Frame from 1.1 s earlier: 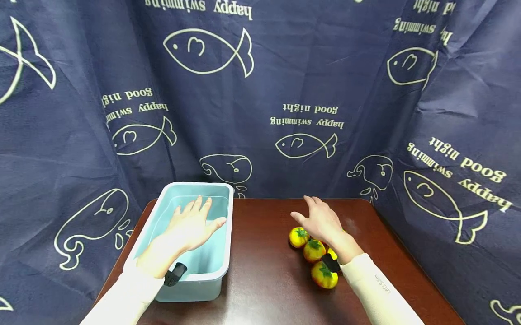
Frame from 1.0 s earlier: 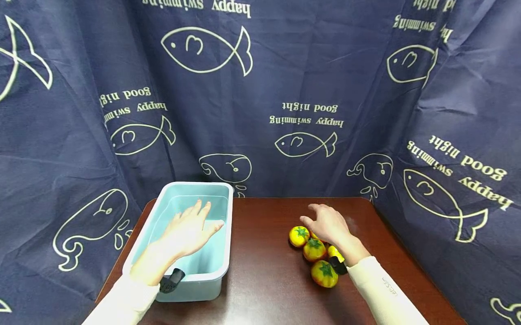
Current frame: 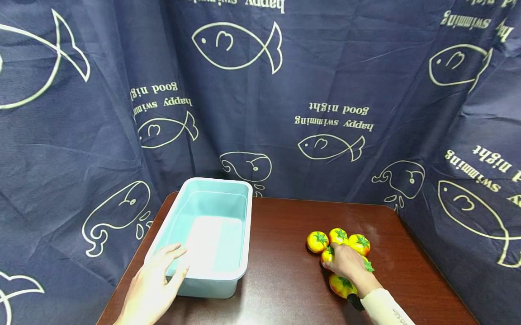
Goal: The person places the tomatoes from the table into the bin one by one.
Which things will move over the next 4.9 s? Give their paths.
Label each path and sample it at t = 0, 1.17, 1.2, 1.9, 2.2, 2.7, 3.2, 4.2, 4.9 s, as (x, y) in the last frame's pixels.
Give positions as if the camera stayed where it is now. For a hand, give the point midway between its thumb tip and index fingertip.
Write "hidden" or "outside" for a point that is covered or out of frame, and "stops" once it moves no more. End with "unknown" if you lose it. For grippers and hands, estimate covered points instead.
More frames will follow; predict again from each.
yellow-red tomato: (330, 257) (318, 234) (317, 232) (273, 204) (251, 201) (217, 220) (190, 226) (181, 260) (229, 246)
left hand: (193, 257) (152, 254) (153, 254) (157, 258) stops
right hand: (333, 257) (321, 232) (320, 231) (274, 202) (251, 199) (215, 219) (188, 226) (172, 248) (245, 202)

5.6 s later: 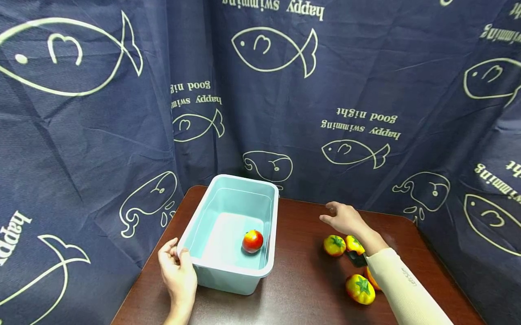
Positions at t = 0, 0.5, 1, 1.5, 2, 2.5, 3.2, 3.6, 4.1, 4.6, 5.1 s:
yellow-red tomato: (335, 246) (335, 246) (335, 246) (331, 243) (330, 244) (329, 239) (318, 229) (310, 220) (299, 213) (293, 210) (280, 206)
right hand: (328, 213) (333, 225) (334, 238) (335, 243) (333, 245) (332, 238) (320, 228) (311, 219) (299, 213) (294, 209) (279, 204)

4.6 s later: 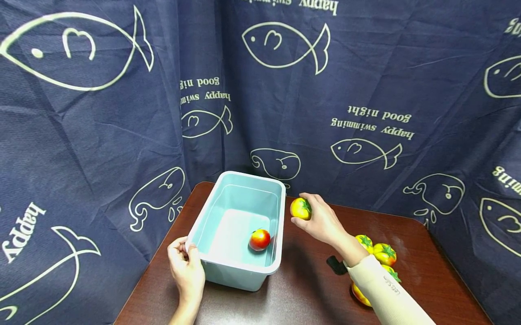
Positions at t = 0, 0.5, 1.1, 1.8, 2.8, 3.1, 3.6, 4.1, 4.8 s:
yellow-red tomato: (300, 209) (288, 205) (274, 205) (261, 205) (229, 206) (221, 210) (214, 219) (211, 230) (220, 254)
right hand: (301, 208) (287, 203) (274, 205) (259, 204) (228, 206) (220, 211) (213, 219) (209, 226) (222, 218)

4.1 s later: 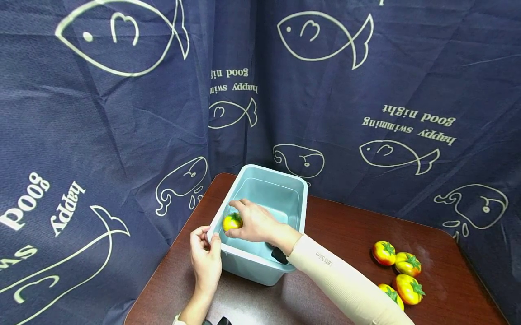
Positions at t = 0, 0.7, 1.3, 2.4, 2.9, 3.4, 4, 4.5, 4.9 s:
yellow-red tomato: (233, 223) (240, 247) stops
yellow-red tomato: (391, 297) (391, 297) (391, 297) (391, 297) (391, 297) (391, 297) (402, 299) stops
right hand: (232, 219) (245, 212) (284, 200) (376, 222) (381, 254) (392, 275) (400, 290) (394, 292) (391, 295)

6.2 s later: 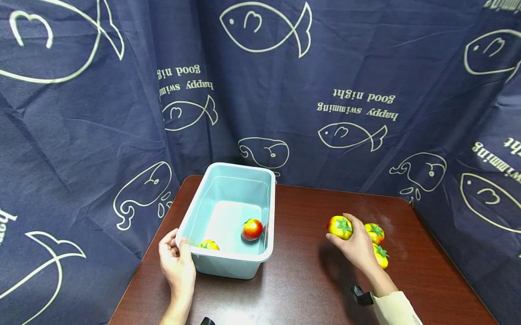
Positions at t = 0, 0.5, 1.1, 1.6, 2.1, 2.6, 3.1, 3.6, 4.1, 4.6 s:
yellow-red tomato: (340, 227) (332, 206) (310, 189) (292, 184) (270, 183) (249, 187) (232, 183) (221, 187) (212, 201) (210, 210)
right hand: (342, 225) (333, 202) (311, 186) (293, 181) (270, 181) (250, 185) (233, 181) (222, 185) (214, 202) (213, 210)

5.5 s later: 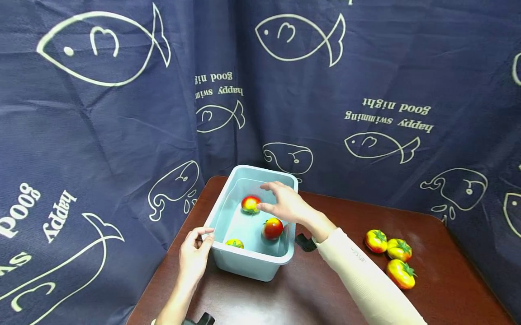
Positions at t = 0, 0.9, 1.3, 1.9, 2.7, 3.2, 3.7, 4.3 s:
yellow-red tomato: (401, 274) (401, 274) (401, 274) (401, 274) (401, 271) (401, 269) (399, 269) (395, 247)
right hand: (264, 197) (337, 204) (368, 212) (388, 234) (409, 261) (404, 265) (401, 268) (395, 246)

